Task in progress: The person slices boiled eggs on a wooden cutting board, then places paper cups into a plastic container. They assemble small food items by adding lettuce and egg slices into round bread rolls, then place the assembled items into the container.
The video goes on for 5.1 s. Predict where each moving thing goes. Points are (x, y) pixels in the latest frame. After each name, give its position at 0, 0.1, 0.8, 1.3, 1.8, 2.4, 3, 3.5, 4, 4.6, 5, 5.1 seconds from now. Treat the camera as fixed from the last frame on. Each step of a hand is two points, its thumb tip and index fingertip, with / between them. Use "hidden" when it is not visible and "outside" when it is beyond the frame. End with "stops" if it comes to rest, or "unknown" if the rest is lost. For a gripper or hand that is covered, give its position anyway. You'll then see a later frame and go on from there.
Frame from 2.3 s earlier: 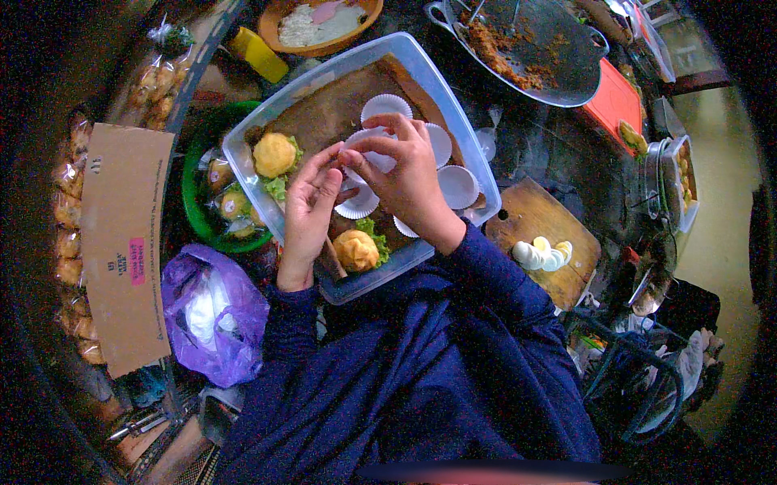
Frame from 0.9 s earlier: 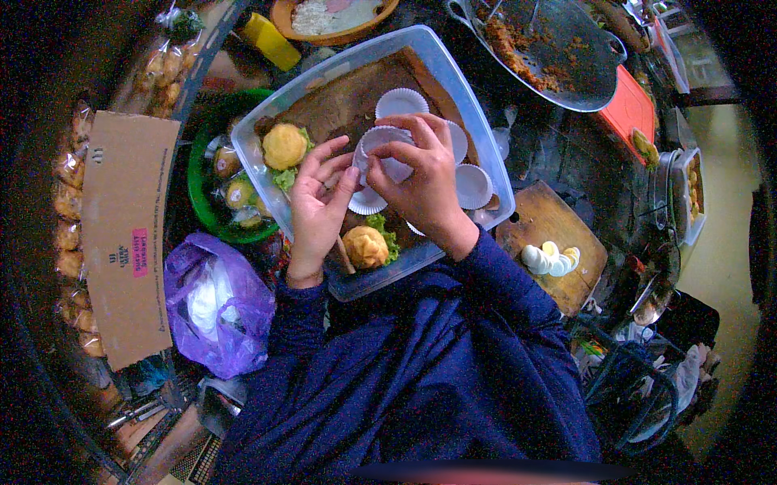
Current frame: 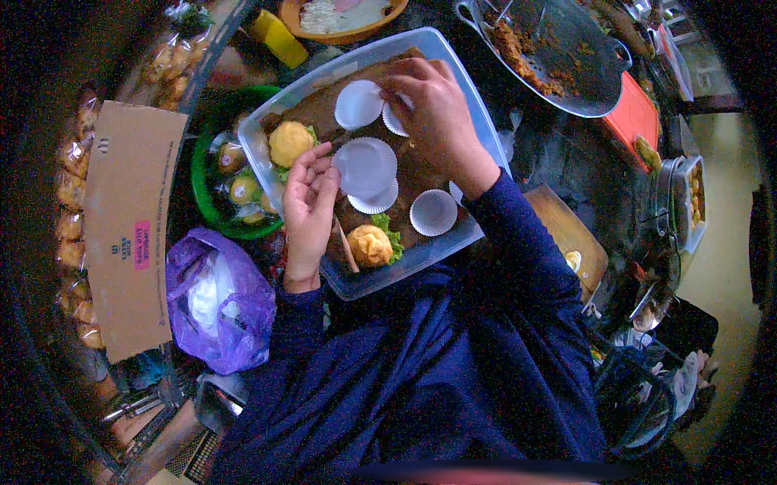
white paper cup: (363, 167) (364, 166) (380, 173) (311, 184) (273, 190) (292, 191) (405, 212) hidden hidden (420, 224) (418, 213) (425, 212)
white paper cup: (402, 114) (407, 112) (418, 176) (415, 170) stops
round bread roll with lettuce: (291, 144) (291, 144) (291, 144) (291, 144) (292, 146) (325, 121) (474, 166) (441, 204) (433, 203) (432, 205) (428, 208) (425, 207)
left hand: (334, 167)/(326, 144) (336, 166)/(329, 144) (368, 175)/(357, 141) (298, 191)/(301, 159) (254, 201)/(253, 172) (270, 196)/(263, 164) (397, 198)/(394, 166) (402, 187)/(425, 172) (396, 178)/(419, 168) (404, 187)/(429, 180) (426, 205)/(425, 181) (423, 207)/(421, 180)
right hand: (394, 98)/(390, 82) (415, 97)/(412, 78) (402, 144)/(404, 133) (333, 114)/(339, 112) (287, 165)/(310, 129) (321, 132)/(339, 90) (482, 167)/(471, 125) (440, 210)/(446, 169) (438, 217)/(442, 172) (439, 205)/(444, 167) (459, 219)/(450, 175) (480, 211)/(472, 172)

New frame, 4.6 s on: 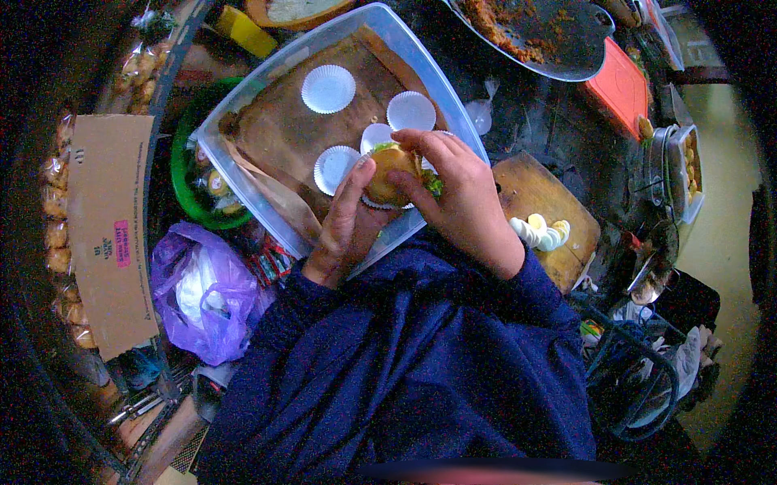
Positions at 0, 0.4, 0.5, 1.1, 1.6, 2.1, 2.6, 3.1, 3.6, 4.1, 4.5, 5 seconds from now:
white paper cup: (386, 198) (382, 186) (389, 184) (388, 176) (403, 178) (398, 179) (402, 178) (419, 184) (431, 180) (439, 185) stops
round bread roll with lettuce: (392, 176) (389, 179) (387, 179) (383, 183) (396, 188) (397, 192) (407, 194) (426, 205) (446, 200) (453, 207) stops
boiled egg slice: hidden hidden hidden hidden hidden hidden (538, 222) (538, 222) (538, 222) (529, 220) (529, 218) (504, 198)
left hand: (364, 160)/(393, 152) (387, 176)/(389, 153) (383, 178)/(384, 152) (386, 173)/(382, 153) (402, 178)/(388, 153) (406, 178)/(392, 155) (409, 181)/(400, 157) (423, 211)/(414, 163) (428, 201)/(422, 157) (435, 211)/(430, 162) (434, 211)/(430, 161) (437, 219)/(432, 162)
right hand: (401, 176)/(402, 135) (423, 188)/(408, 143) (446, 179)/(433, 138) (425, 195)/(425, 180) (431, 191)/(433, 181) (426, 183)/(433, 174) (430, 187)/(436, 173) (445, 193)/(449, 186) (551, 239)/(554, 228) (534, 220)/(540, 221) (531, 218)/(538, 216) (512, 201)/(515, 184)

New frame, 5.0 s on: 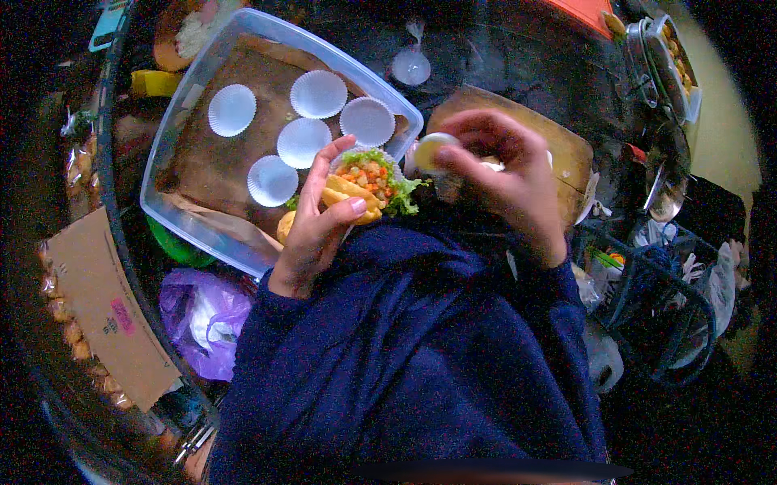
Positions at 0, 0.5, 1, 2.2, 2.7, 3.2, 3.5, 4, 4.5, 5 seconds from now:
white paper cup: (232, 110) (232, 110) (232, 110) (232, 110) (232, 110) (232, 110) (240, 129) (246, 167) (264, 177) (271, 191)
round bread roll with lettuce: (358, 192) (351, 198) (355, 192) (422, 111) (599, 9) (598, 21) (598, 14) stops
round bread roll with lettuce: (288, 228) (288, 228) (288, 228) (288, 228) (288, 228) (288, 228) (288, 228) (297, 235) (294, 241) (288, 200)
boiled egg slice: (435, 153) (367, 185) hidden hidden hidden hidden hidden hidden hidden hidden
left hand: (362, 202)/(353, 138) (363, 214)/(352, 137) (334, 191)/(353, 137) (393, 119)/(379, 76) (257, 143)/(253, 124) (224, 134)/(209, 128) (229, 116)/(217, 119) (233, 154)/(229, 155) (243, 165)/(244, 159) (287, 176)/(284, 167)
right hand: (445, 153)/(447, 130) (382, 181)/(374, 161) (379, 172)/(374, 161) (438, 108)/(420, 68) (600, 4)/(593, 1) (604, 12)/(603, 12) (533, 46)/(523, 37) (315, 240)/(314, 201) (316, 249)/(308, 207) (322, 223)/(324, 155)

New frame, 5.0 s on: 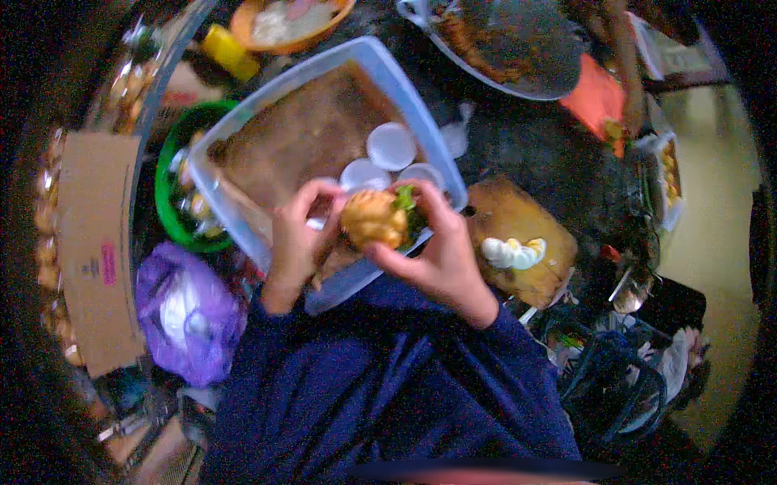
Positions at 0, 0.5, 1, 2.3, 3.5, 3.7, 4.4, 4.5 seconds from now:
white paper cup: (325, 206) (368, 211) hidden hidden (437, 220) (449, 231) stops
round bread roll with lettuce: (374, 219) (396, 208) (398, 210) (422, 227) (446, 245) (455, 253) (458, 253) (465, 253)
left hand: (341, 198)/(338, 189) (338, 198)/(361, 179) (345, 193)/(376, 187) (379, 207)/(404, 201) (425, 240)/(422, 210) (440, 250)/(430, 220) (442, 257)/(435, 220) (442, 259)/(436, 220)
right hand: (373, 250)/(393, 193) (382, 235)/(407, 182) (392, 236)/(401, 183) (415, 250)/(421, 195) (498, 264)/(508, 251) (510, 272)/(521, 255) (485, 273)/(494, 259) (470, 279)/(479, 262)

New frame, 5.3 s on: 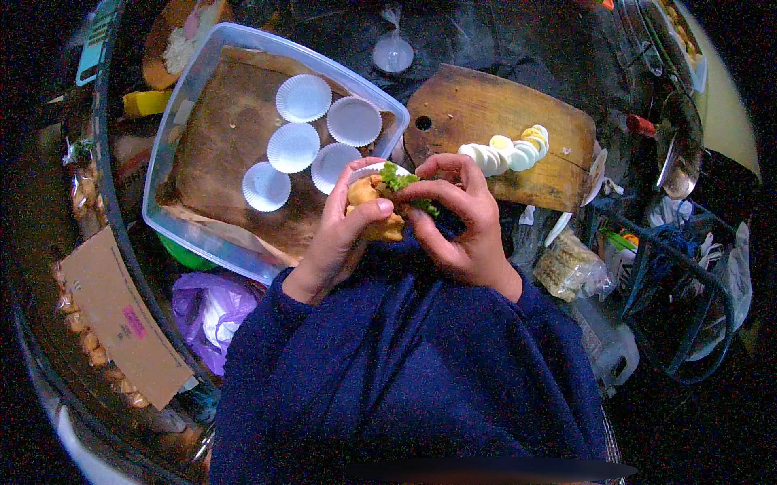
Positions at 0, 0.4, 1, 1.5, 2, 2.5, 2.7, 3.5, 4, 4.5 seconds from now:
white paper cup: (374, 176) (372, 177) (372, 175) (369, 173) (369, 174) (367, 174) (369, 173) (405, 91) hidden hidden
round bread roll with lettuce: (376, 206) (374, 208) (374, 205) (374, 204) (375, 205) (373, 210) (374, 210) (401, 122) outside outside
boiled egg slice: hidden hidden hidden (478, 154) (470, 151) (389, 204) (379, 201) hidden hidden hidden
left hand: (386, 200)/(384, 163) (381, 205)/(381, 165) (374, 194)/(379, 160) (376, 205)/(379, 158) (378, 209)/(377, 157) (379, 213)/(374, 156) (379, 208)/(376, 157) (393, 108)/(391, 80) (267, 106)/(269, 91) (292, 93)/(280, 87)
right hand: (414, 213)/(409, 192) (404, 203)/(410, 181) (481, 171)/(480, 141) (483, 165)/(490, 155) (484, 154)/(491, 144) (412, 208)/(408, 189) (401, 204)/(399, 190) (408, 132)/(416, 62) outside outside

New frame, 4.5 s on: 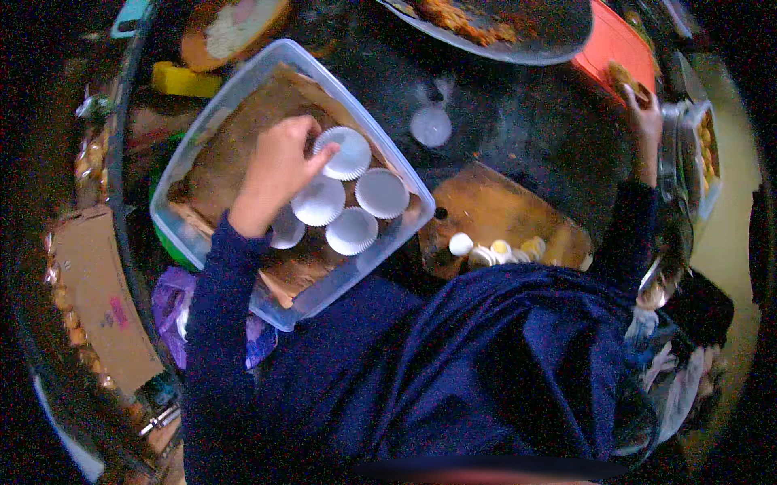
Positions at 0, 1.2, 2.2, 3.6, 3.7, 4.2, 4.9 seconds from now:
white paper cup: (342, 153) (347, 222) (269, 173) (256, 219) (252, 216) (259, 209) (262, 207)
clear plastic container of bread rolls: (703, 155) (703, 155) (698, 149) (558, 121) (556, 132) (600, 165) (601, 168)
left hand: (325, 143)/(314, 129) (336, 204)/(337, 178) (259, 161)/(259, 149) (255, 199)/(262, 187) (251, 198)/(257, 185) (254, 189)/(261, 178) (258, 189)/(264, 177)
right hand: (625, 87)/(636, 84) (598, 187)/(598, 179) (704, 173)/(697, 167) (613, 247)/(598, 241) (600, 255)/(586, 251) (606, 254)/(593, 250) (586, 229)/(576, 223)

